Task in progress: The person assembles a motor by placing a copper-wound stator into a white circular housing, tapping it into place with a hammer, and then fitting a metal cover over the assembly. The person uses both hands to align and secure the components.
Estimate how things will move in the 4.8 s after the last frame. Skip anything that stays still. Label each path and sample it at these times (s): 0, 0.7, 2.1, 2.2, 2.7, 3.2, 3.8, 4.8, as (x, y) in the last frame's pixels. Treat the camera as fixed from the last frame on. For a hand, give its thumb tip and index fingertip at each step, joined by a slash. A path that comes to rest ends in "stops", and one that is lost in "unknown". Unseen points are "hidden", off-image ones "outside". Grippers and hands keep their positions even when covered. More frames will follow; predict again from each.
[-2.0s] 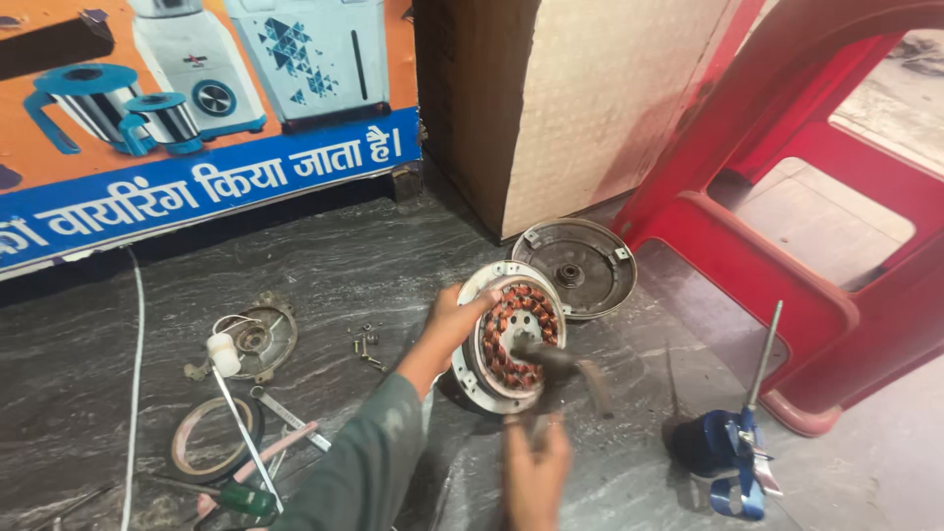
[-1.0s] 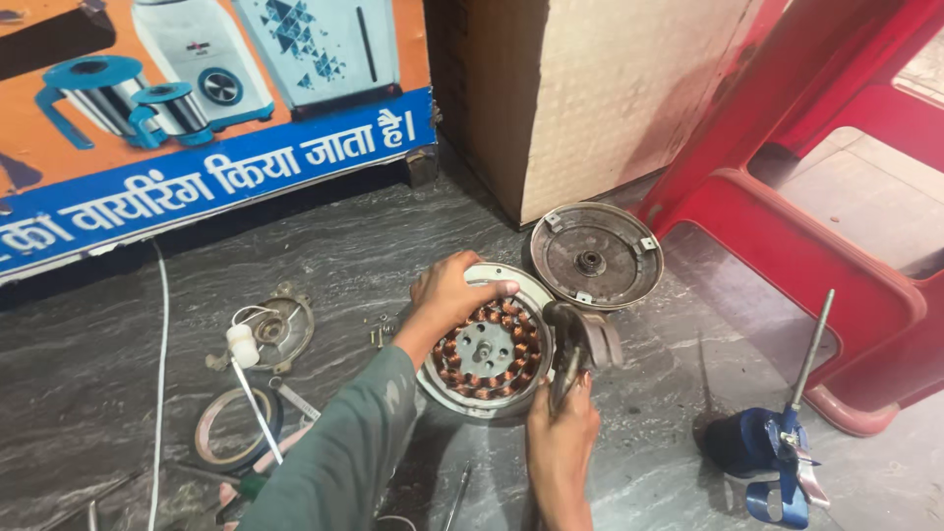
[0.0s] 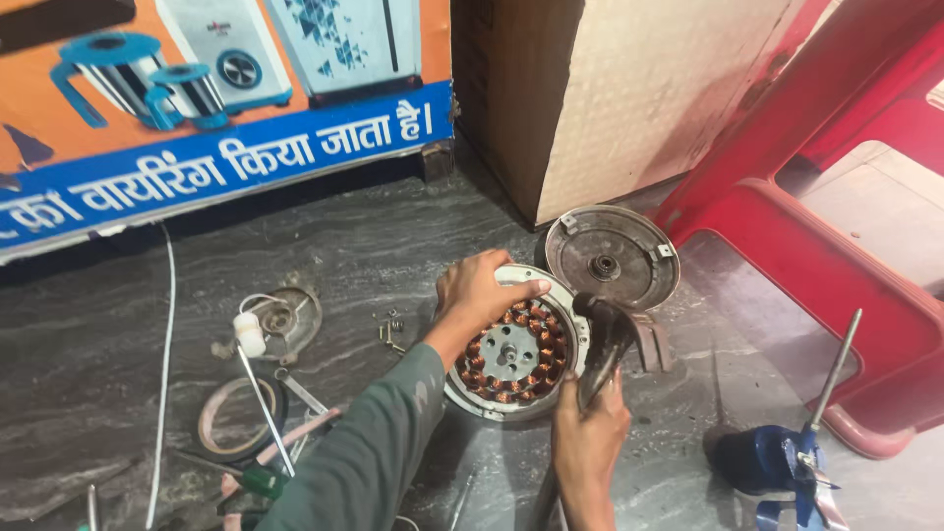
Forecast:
white motor housing with copper-wound stator: (510, 347) (506, 345) (493, 348) (489, 347) (517, 334) (500, 341) (487, 355) (486, 353)
claw hammer: (603, 358) (596, 359) (592, 371) (572, 364) (612, 378) (601, 375) (569, 370) (585, 359)
left hand: (547, 289)/(511, 275) (544, 287)/(509, 273) (536, 304)/(501, 269) (530, 302)/(496, 269) (523, 279)/(484, 248) (528, 285)/(478, 257) (541, 308)/(505, 278) (520, 293)/(479, 271)
right hand: (571, 377)/(586, 360) (570, 381)/(583, 360) (561, 390)/(574, 375) (551, 391)/(569, 372) (579, 392)/(593, 388) (567, 388)/(592, 376) (545, 388)/(561, 370) (556, 380)/(571, 367)

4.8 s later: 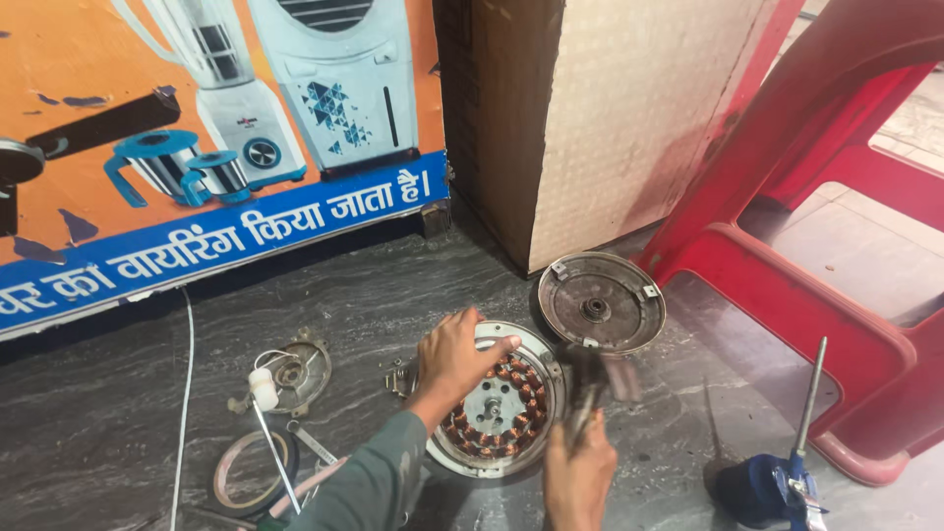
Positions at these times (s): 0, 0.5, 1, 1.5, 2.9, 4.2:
white motor housing with copper-wound stator: (490, 400) (501, 399) (507, 409) (508, 420) (546, 399) (540, 396)
claw hammer: (584, 401) (634, 439) stops
left hand: (518, 340)/(479, 321) (542, 337)/(502, 321) (533, 335)/(499, 341) (501, 337)/(487, 349) (583, 385)/(588, 336) (585, 366)/(577, 330)
right hand: (559, 424)/(573, 410) (614, 452)/(635, 458) (519, 431)/(534, 389) (516, 445)/(532, 403) (544, 411)/(551, 408) (566, 410)/(555, 427)

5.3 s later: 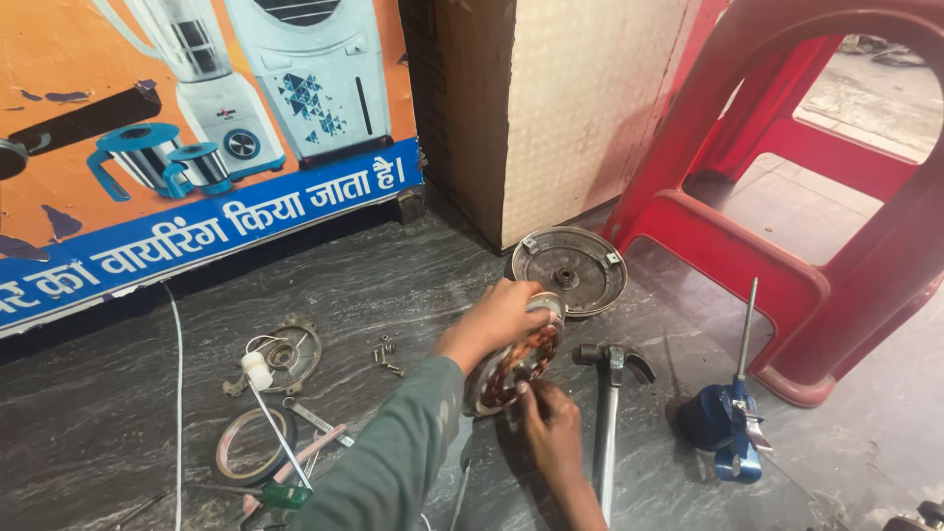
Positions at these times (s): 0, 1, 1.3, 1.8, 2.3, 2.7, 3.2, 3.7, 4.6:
white motor housing with copper-wound stator: (516, 354) (497, 355) (521, 360) (519, 358) (508, 356) (499, 356) (504, 355) (511, 358) (519, 356)
left hand: (552, 316)/(545, 298) (529, 308)/(522, 292) (555, 322)/(549, 298) (550, 322)/(549, 300) (538, 318)/(532, 297) (532, 318)/(529, 294) (541, 321)/(534, 299) (549, 325)/(537, 295) (567, 331)/(554, 292)
right hand: (524, 388)/(526, 380) (495, 407)/(501, 380) (534, 390)/(545, 368) (519, 408)/(531, 367) (517, 424)/(526, 367) (495, 436)/(513, 375) (506, 428)/(523, 366) (510, 443)/(518, 400) (505, 464)/(514, 406)

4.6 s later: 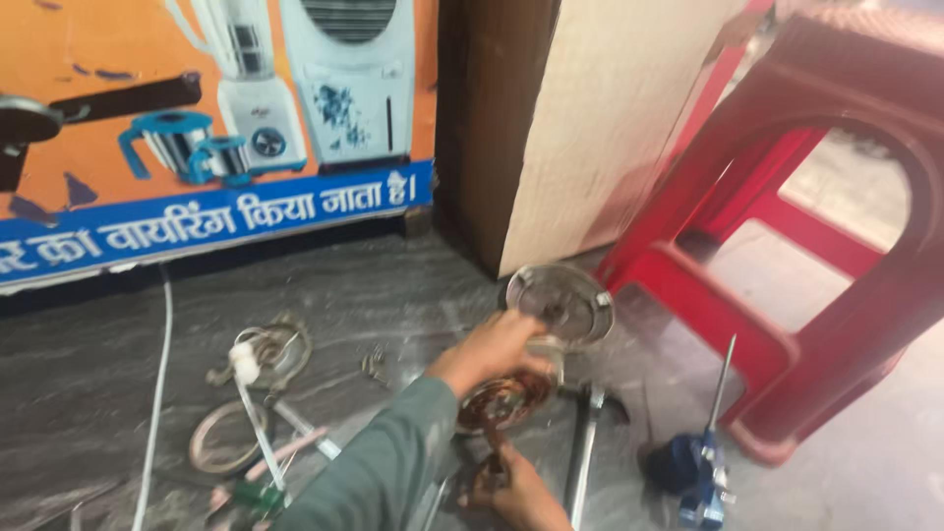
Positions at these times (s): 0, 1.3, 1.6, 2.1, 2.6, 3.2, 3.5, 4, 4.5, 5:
white motor housing with copper-wound stator: (504, 388) (489, 383) (479, 380) (466, 400) (467, 400) (468, 399) (466, 400) (479, 397) (497, 387) (504, 394)
left hand: (554, 369)/(546, 329) (527, 366)/(522, 337) (505, 351)/(500, 333) (479, 352)/(471, 335) (479, 355)/(470, 333) (478, 349)/(467, 329) (473, 346)/(464, 329) (483, 344)/(465, 332) (430, 389)/(435, 379) (404, 371)/(392, 354)
right hand: (476, 495)/(491, 437) (558, 398)/(535, 384) (542, 407)/(546, 397) (531, 407)/(535, 389) (529, 409)/(534, 388) (528, 408)/(532, 385) (523, 407)/(526, 382) (534, 386)/(534, 368) (550, 389)/(556, 383) (554, 402)/(565, 386)

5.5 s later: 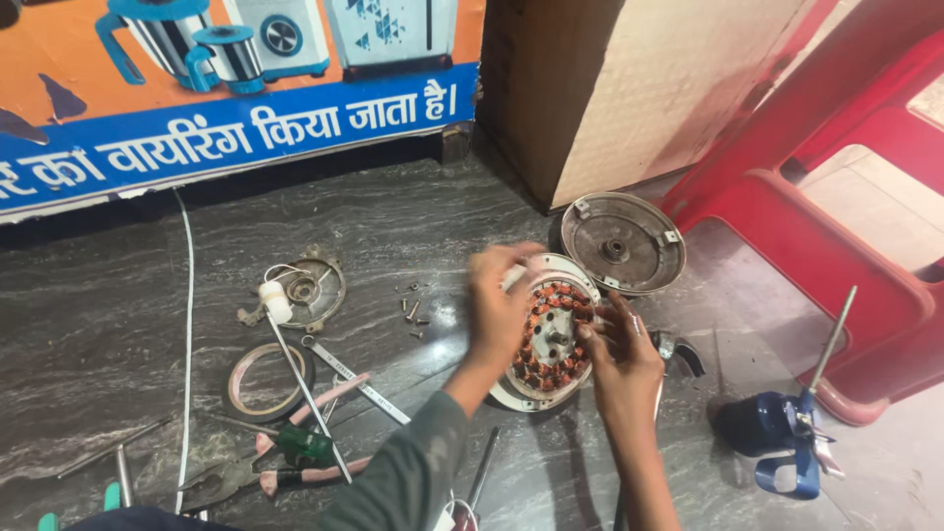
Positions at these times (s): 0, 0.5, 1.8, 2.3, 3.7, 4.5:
round metal motor cover: (622, 243) (622, 243) (622, 243) (622, 243) (669, 242) (683, 322)
left hand: (539, 269)/(538, 257) (583, 286)/(580, 277) (553, 322)/(577, 256) (554, 329)/(578, 260) (546, 297)/(577, 262) (539, 257)/(519, 245)
right hand: (586, 330)/(611, 294) (574, 303)/(579, 279) (562, 323)/(560, 316) (550, 329)/(558, 311) (660, 274)/(650, 266) (683, 380)/(720, 351)

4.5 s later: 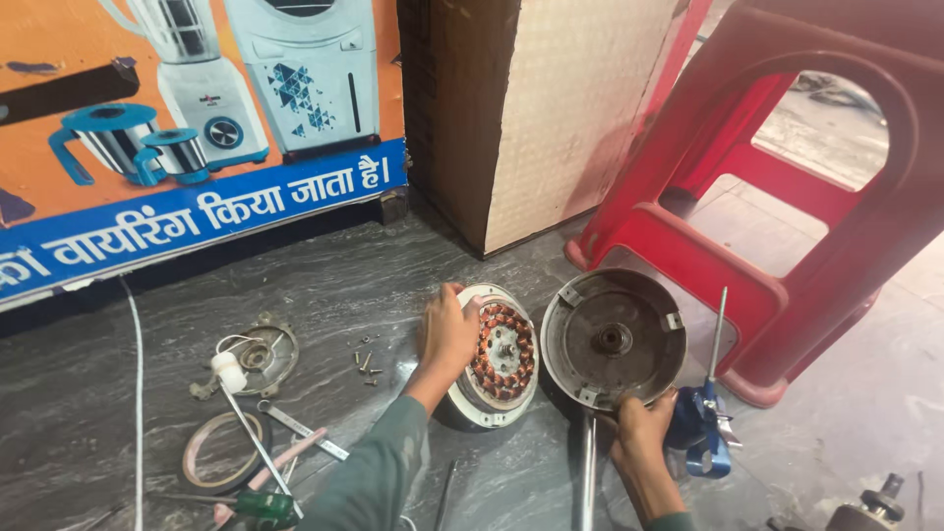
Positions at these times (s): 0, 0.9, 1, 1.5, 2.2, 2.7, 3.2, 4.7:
white motor housing with copper-wound stator: (491, 355) (490, 357) (488, 357) (488, 361) (488, 358) (486, 358) (480, 366) (472, 364)
round metal motor cover: (614, 341) (588, 353) (589, 350) (583, 352) (584, 349) (566, 346) (528, 344) (497, 356)
left hand: (476, 299)/(459, 291) (483, 282)/(477, 294) (483, 280)/(477, 289) (496, 293)/(492, 293) (509, 285)/(502, 285) (511, 276)/(495, 302) (513, 301)/(501, 306) (462, 313)/(462, 287)
right hand: (621, 393)/(648, 362) (586, 418)/(627, 387) (581, 410)/(638, 388) (578, 410)/(635, 382) (566, 414)/(594, 376) (539, 406)/(587, 361) (510, 392)/(559, 351) (519, 379)/(551, 362)

